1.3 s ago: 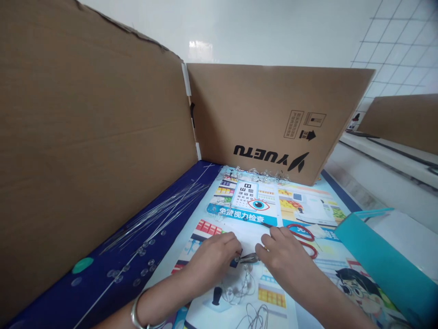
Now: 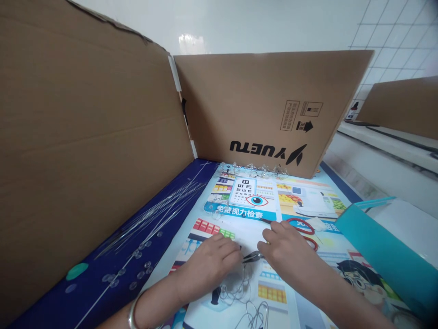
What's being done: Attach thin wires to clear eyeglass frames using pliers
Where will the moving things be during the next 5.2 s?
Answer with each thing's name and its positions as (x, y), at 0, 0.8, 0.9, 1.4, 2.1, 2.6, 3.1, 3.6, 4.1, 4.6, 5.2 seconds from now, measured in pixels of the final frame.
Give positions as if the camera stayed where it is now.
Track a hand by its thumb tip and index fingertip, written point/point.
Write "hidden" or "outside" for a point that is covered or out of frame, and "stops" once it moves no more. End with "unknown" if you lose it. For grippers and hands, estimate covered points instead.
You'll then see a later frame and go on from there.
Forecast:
thin wire loop with clear beads: (235, 284) (234, 285) (234, 285) (234, 285) (234, 286) (233, 287) (231, 284) (230, 285) (229, 285) (225, 284) (230, 281)
left hand: (235, 258)/(238, 262) (230, 256)/(235, 263) (229, 255)/(235, 261) (239, 260)/(236, 266) (232, 252)/(235, 260) (240, 263)/(235, 269) (231, 253)/(237, 263) (230, 256)/(236, 266) (229, 255)/(235, 265) (229, 253)/(234, 264) (229, 248)/(232, 254)
right hand: (267, 248)/(269, 256) (266, 249)/(267, 255) (265, 249)/(267, 256) (264, 248)/(266, 255) (263, 248)/(266, 254) (262, 249)/(264, 255) (262, 250)/(265, 255) (261, 249)/(264, 255) (261, 247)/(262, 253) (261, 248)/(265, 253) (262, 259)/(265, 259)

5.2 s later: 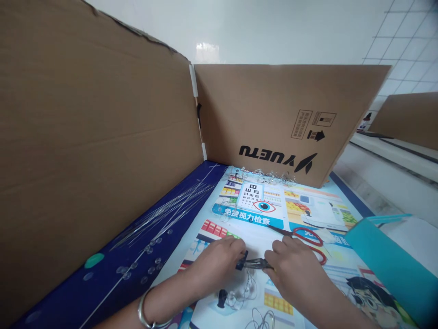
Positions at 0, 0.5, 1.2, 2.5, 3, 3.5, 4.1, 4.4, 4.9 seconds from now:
thin wire loop with clear beads: (236, 287) (244, 292) (244, 296) (241, 293) (240, 294) (239, 299) stops
left hand: (236, 253)/(239, 259) (236, 257)/(239, 263) (233, 261)/(236, 267) (228, 262)/(237, 265) (226, 264)/(239, 268) (234, 264)/(241, 273) (236, 265)/(239, 278) (236, 263)/(239, 275) (240, 267)/(242, 277)
right hand: (269, 268)/(272, 267) (274, 270)/(270, 271) (272, 276)/(267, 275) (271, 266)/(272, 270) (272, 261)/(274, 266) (270, 262)/(273, 269) (272, 263)/(275, 272) (276, 266)/(279, 272) (272, 266)/(274, 272)

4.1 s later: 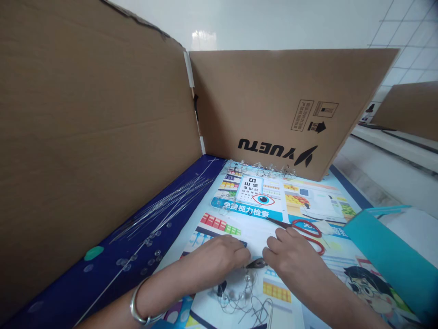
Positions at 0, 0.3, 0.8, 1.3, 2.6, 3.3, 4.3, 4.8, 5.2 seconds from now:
right hand: (271, 254)/(274, 263) (275, 256)/(278, 263) (272, 257)/(274, 262) (271, 259)/(274, 265) (272, 255)/(273, 262) (271, 255)/(276, 263) (269, 270)/(270, 272) (269, 273)/(268, 273) (270, 277)/(269, 277)

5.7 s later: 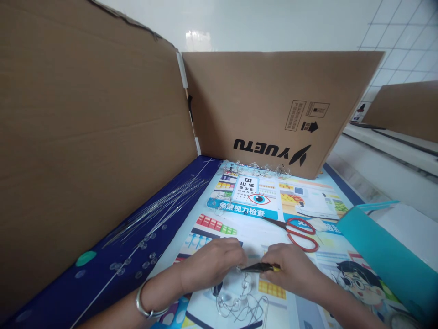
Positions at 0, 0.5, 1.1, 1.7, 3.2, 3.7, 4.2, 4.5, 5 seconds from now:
thin wire loop with clear beads: (233, 292) (232, 288) (236, 289) (236, 292) (237, 290) (238, 291) (240, 289) (238, 284) (237, 282)
left hand: (231, 260)/(242, 268) (235, 258)/(240, 265) (235, 261)/(240, 265) (235, 264)/(239, 266) (232, 261)/(238, 264) (235, 259)/(237, 264) (235, 259)/(237, 265) (232, 255)/(239, 260) (230, 252)/(236, 258)
right hand: (265, 276)/(264, 274) (263, 274)/(266, 272) (267, 267)/(271, 268) (272, 265)/(272, 269) (276, 264)/(274, 269) (276, 266)/(272, 269) (275, 264)/(271, 267) (275, 263)/(271, 266) (273, 260)/(270, 264)

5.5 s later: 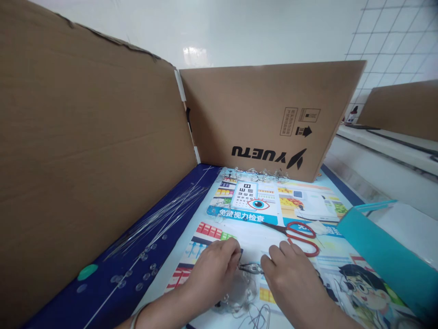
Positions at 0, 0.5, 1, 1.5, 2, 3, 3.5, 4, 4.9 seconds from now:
needle-nose pliers with yellow and black handles: (255, 269) (255, 267) (256, 268) (256, 269) (261, 262) (256, 264) (257, 266) (257, 265) (259, 261)
thin wire loop with clear beads: (237, 291) (237, 291) (239, 290) (241, 290) (242, 287) (239, 281) (239, 283) (237, 282) (236, 277)

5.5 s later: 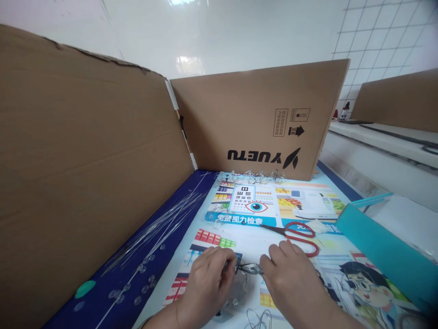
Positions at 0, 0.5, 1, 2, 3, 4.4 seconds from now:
needle-nose pliers with yellow and black handles: (254, 269) (254, 269) (255, 269) (258, 269) (261, 263) (256, 265)
right hand: (269, 267)/(268, 270) (272, 268)/(268, 271) (267, 270)/(267, 272) (264, 276)/(269, 278) (267, 266)/(271, 268) (263, 266)/(264, 266)

